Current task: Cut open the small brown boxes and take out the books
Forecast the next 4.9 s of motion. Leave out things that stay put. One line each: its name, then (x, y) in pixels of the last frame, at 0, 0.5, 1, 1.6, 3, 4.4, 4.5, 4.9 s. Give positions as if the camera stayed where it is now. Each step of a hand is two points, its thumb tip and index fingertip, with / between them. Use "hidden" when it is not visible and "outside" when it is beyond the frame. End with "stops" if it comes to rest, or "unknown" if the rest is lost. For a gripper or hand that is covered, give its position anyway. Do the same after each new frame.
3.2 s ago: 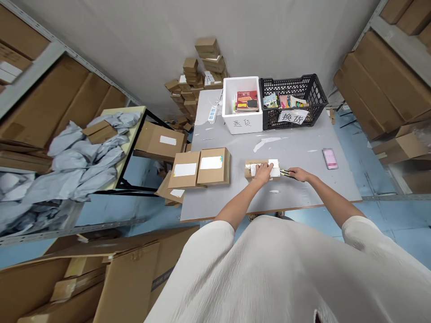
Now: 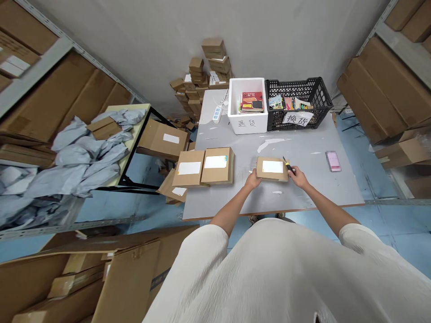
small brown cardboard box: (272, 169) (274, 174) (274, 161) stops
black and yellow utility knife: (290, 167) (293, 161) (292, 158) (270, 160) (268, 158) (296, 155) (299, 155) (301, 157)
left hand: (261, 179)/(259, 170) (261, 172)/(256, 166) (261, 170)/(258, 159) (261, 166)/(259, 156) (259, 166)/(260, 157) (265, 167)/(267, 158) (265, 167)/(267, 158) (278, 169)/(279, 161)
right hand: (288, 170)/(289, 169) (291, 164)/(292, 163) (290, 160)/(289, 158) (275, 161)/(273, 159) (274, 159)/(274, 159) (302, 156)/(299, 157) (304, 156)/(301, 157) (306, 158)/(304, 160)

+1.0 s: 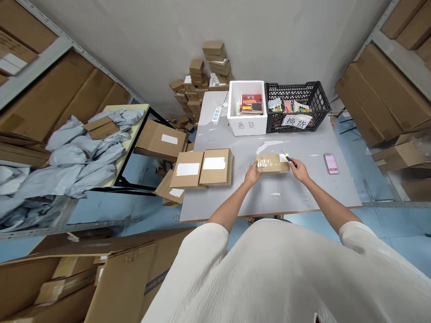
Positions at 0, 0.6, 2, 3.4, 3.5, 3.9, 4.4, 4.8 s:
black and yellow utility knife: (290, 161) (269, 162) (267, 160) (295, 158) (297, 157) (300, 159) (298, 159) (294, 160)
left hand: (260, 172)/(257, 161) (259, 168)/(257, 158) (257, 168)/(259, 159) (264, 169)/(266, 160) (264, 169)/(266, 160) (276, 171)/(277, 163) stops
right hand: (289, 162)/(287, 160) (274, 163)/(272, 161) (273, 161)/(273, 161) (300, 158)/(298, 159) (302, 158)/(300, 159) (304, 160)/(302, 162) (302, 159)/(299, 161) (298, 159)/(295, 162)

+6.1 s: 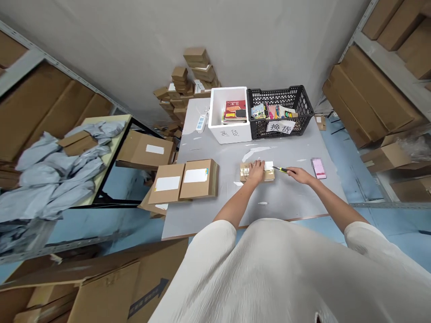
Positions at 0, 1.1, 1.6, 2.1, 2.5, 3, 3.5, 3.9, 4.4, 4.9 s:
black and yellow utility knife: (286, 170) (285, 172) (286, 172) (287, 165) (264, 166) (269, 173) (275, 163) (276, 169) stops
left hand: (261, 171)/(265, 163) (261, 170)/(264, 163) (261, 173)/(265, 163) (263, 173)/(264, 165) (260, 183)/(261, 173) (249, 177)/(252, 172) (271, 179)/(257, 166) (257, 184)/(262, 167) (262, 183)/(262, 173) (261, 184)/(263, 174)
right hand: (287, 172)/(284, 172) (287, 173)/(283, 168) (286, 174)/(282, 170) (289, 169)/(287, 163) (267, 168)/(265, 164) (271, 176)/(270, 174) (274, 166)/(275, 165) (272, 168)/(274, 169) (279, 170)/(280, 172) (281, 171)/(278, 171)

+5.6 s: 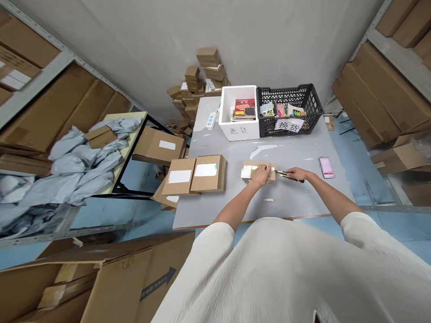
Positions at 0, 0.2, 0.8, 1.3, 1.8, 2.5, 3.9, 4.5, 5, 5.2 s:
small brown cardboard box: (259, 172) (258, 172) (259, 172) (259, 172) (260, 173) (260, 175) (259, 176) (268, 175) stops
black and yellow utility knife: (289, 176) (290, 178) (286, 175) (284, 175) (285, 173) (284, 169) (297, 172) (293, 179) stops
left hand: (267, 181)/(271, 171) (267, 181)/(271, 171) (266, 173)/(269, 163) (267, 171)/(270, 163) (266, 173)/(269, 164) (266, 172)/(269, 166) (252, 180)/(246, 170) (258, 179)/(254, 169) (259, 180)/(256, 162) (258, 176)/(255, 161)
right hand: (285, 177)/(288, 179) (286, 178)/(288, 181) (286, 176)/(283, 174) (286, 178)/(282, 173) (289, 177)/(285, 172) (287, 173)/(284, 169) (294, 179)/(298, 176) (283, 179)/(284, 171) stops

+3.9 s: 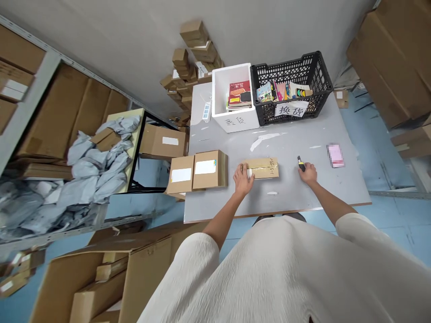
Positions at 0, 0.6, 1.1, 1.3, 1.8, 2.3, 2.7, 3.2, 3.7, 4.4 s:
small brown cardboard box: (261, 169) (271, 167) (271, 163) (271, 164) (270, 164) (271, 167) (271, 170) stops
left hand: (253, 174)/(246, 164) (260, 173)/(254, 162) (260, 174)/(256, 154) (259, 169)/(255, 153) (255, 168)/(255, 152) (258, 186)/(263, 167) (255, 183)/(253, 163) (254, 183)/(253, 165) (258, 185)/(256, 158) (259, 184)/(256, 159)
right hand: (299, 169)/(303, 165) (286, 172)/(287, 162) (287, 172)/(285, 161) (285, 170)/(283, 161) (286, 162)/(285, 162) (278, 170)/(282, 161) (284, 167)/(285, 161) (297, 167)/(296, 165) (297, 167)/(295, 160) (264, 169)/(262, 166)

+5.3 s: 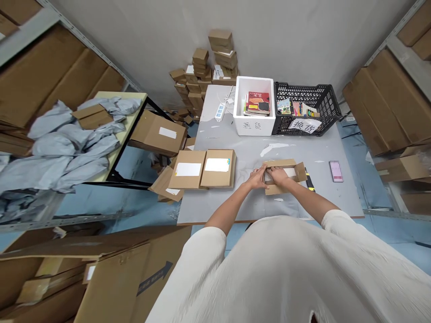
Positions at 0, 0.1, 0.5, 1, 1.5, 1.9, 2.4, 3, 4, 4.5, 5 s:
small brown cardboard box: (282, 177) (282, 176) (282, 176) (281, 176) (277, 177) (278, 176) (278, 176) (279, 175) (267, 156) (257, 147) (255, 147)
book in white wrapping: (281, 174) (281, 174) (282, 173) (279, 177) (305, 151) (326, 153) (308, 178) (308, 182) (303, 181) stops
left hand: (268, 189)/(268, 164) (269, 189)/(267, 163) (269, 189)/(266, 163) (268, 188)/(266, 163) (265, 188)/(264, 165) (266, 187)/(265, 164) (267, 188)/(265, 165) (259, 178)/(255, 163) (251, 173)/(254, 158) (248, 159)/(240, 145) (265, 175)/(259, 169)
right hand: (270, 182)/(267, 171) (270, 181)/(265, 171) (270, 178)/(266, 174) (278, 174)/(273, 173) (317, 146)/(319, 146) (338, 150)/(341, 151) (313, 172)/(313, 171) (302, 178)/(298, 171) (286, 170)/(280, 158) (273, 159)/(270, 148) (301, 167)/(297, 161)

